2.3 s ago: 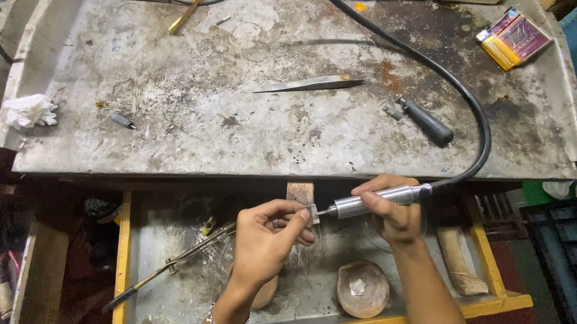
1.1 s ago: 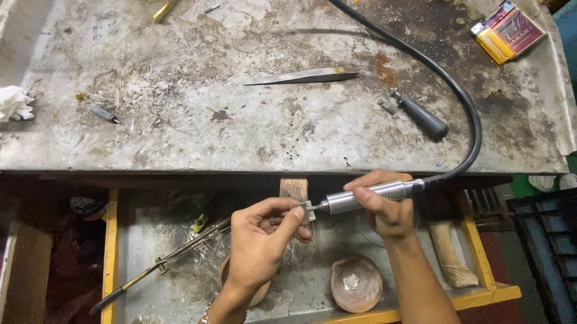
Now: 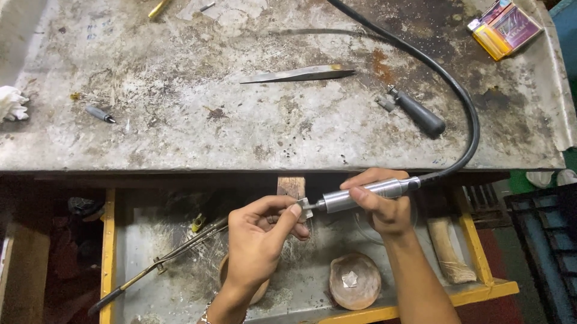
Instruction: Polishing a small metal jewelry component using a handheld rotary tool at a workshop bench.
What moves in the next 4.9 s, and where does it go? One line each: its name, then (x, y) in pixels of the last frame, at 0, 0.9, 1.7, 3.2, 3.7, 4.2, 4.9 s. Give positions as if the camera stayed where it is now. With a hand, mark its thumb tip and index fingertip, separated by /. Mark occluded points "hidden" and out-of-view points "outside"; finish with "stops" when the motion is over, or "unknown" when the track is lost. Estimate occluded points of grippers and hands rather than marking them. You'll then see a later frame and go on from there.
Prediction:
silver rotary tool handpiece with black cable: (367, 194) (369, 198) (372, 193) (366, 193) (356, 200) stops
small rectangular silver jewelry piece: (305, 209) (304, 209) (302, 210) (303, 210) (288, 211) stops
left hand: (300, 208)/(304, 205) (298, 207)/(301, 204) (298, 207)/(301, 207) (298, 209)/(302, 206) (286, 208)/(288, 208) (289, 210)/(291, 208) (285, 207)/(286, 206)

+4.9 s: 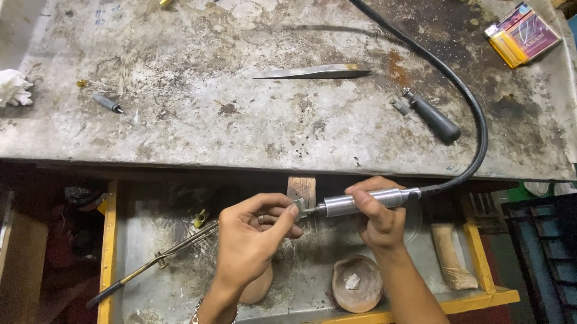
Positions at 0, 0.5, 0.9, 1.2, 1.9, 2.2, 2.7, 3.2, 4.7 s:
silver rotary tool handpiece with black cable: (368, 202) (359, 200) (358, 197) (366, 199) (381, 210) (387, 231) (381, 216) (379, 238) (379, 192)
small rectangular silver jewelry piece: (299, 209) (284, 202) (286, 203) (286, 204) (302, 202) (304, 200) (303, 200) (346, 255) (310, 201)
left hand: (297, 208)/(298, 207) (283, 200)/(284, 200) (285, 199)/(286, 201) (284, 203)/(285, 203) (298, 209)/(303, 192) (300, 208)/(302, 193) (298, 207)/(302, 191) (343, 253)/(342, 250) (308, 202)/(309, 195)
right hand: (358, 196)/(349, 192) (346, 193)/(339, 189) (344, 189)/(340, 190) (364, 195)/(347, 198) (356, 222)/(356, 203) (350, 233)/(345, 224) (360, 211)/(351, 195) (364, 231)/(358, 226) (357, 201)/(356, 171)

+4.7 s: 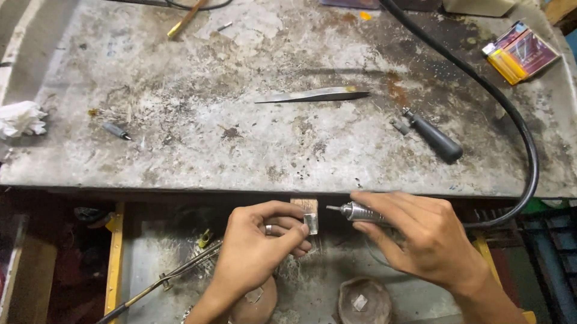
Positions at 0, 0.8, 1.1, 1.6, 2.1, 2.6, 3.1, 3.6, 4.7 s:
silver rotary tool handpiece with black cable: (379, 215) (379, 225) (373, 225) (373, 226) (371, 226) (370, 230) (372, 228) (373, 226) (365, 221)
left hand: (309, 224)/(310, 216) (311, 229)/(314, 223) (309, 230)/(314, 226) (309, 231)/(314, 227) (309, 231)/(313, 225) (309, 230)/(312, 226) (301, 238)/(303, 218) (305, 240)/(305, 216) (310, 234)/(307, 214)
right hand: (356, 224)/(354, 194) (357, 240)/(356, 214) (351, 240)/(350, 215) (350, 240)/(350, 215) (347, 241)/(349, 217) (348, 246)/(348, 221) (349, 243)/(350, 217) (349, 241)/(350, 215) (343, 235)/(344, 212)

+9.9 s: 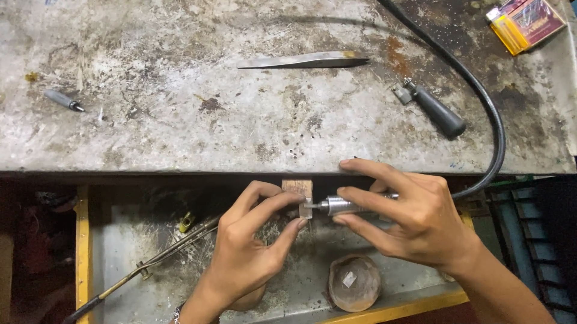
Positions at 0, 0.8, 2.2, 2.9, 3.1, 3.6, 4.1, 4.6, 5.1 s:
right hand: (337, 216)/(345, 198) (335, 216)/(343, 195) (350, 211)/(356, 189) (345, 220)/(348, 199) (343, 223)/(348, 202) (344, 219)/(348, 198) (344, 216)/(350, 196) (344, 218)/(350, 198) (343, 221)/(349, 202)

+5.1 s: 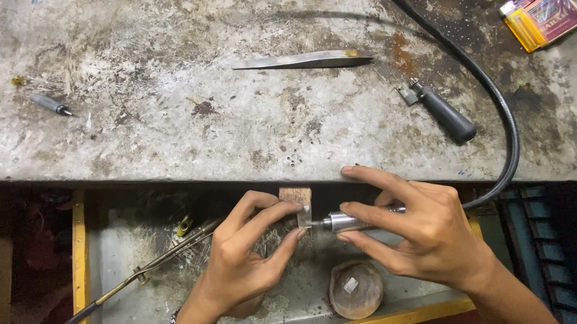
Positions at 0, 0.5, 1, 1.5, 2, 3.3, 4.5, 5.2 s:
silver rotary tool handpiece with black cable: (367, 219) (365, 220) (365, 220) (366, 221) (369, 214) (364, 217) (380, 220) (376, 217)
left hand: (299, 227)/(297, 204) (300, 227)/(298, 204) (300, 228)/(298, 205) (300, 229)/(298, 204) (300, 231)/(298, 204) (299, 230)/(300, 203) (300, 239)/(299, 211) (306, 235)/(298, 210)
right hand: (342, 233)/(348, 214) (341, 233)/(347, 214) (338, 235)/(344, 214) (340, 236)/(345, 214) (344, 229)/(350, 207) (339, 231)/(343, 211) (356, 235)/(361, 209) (349, 234)/(355, 205)

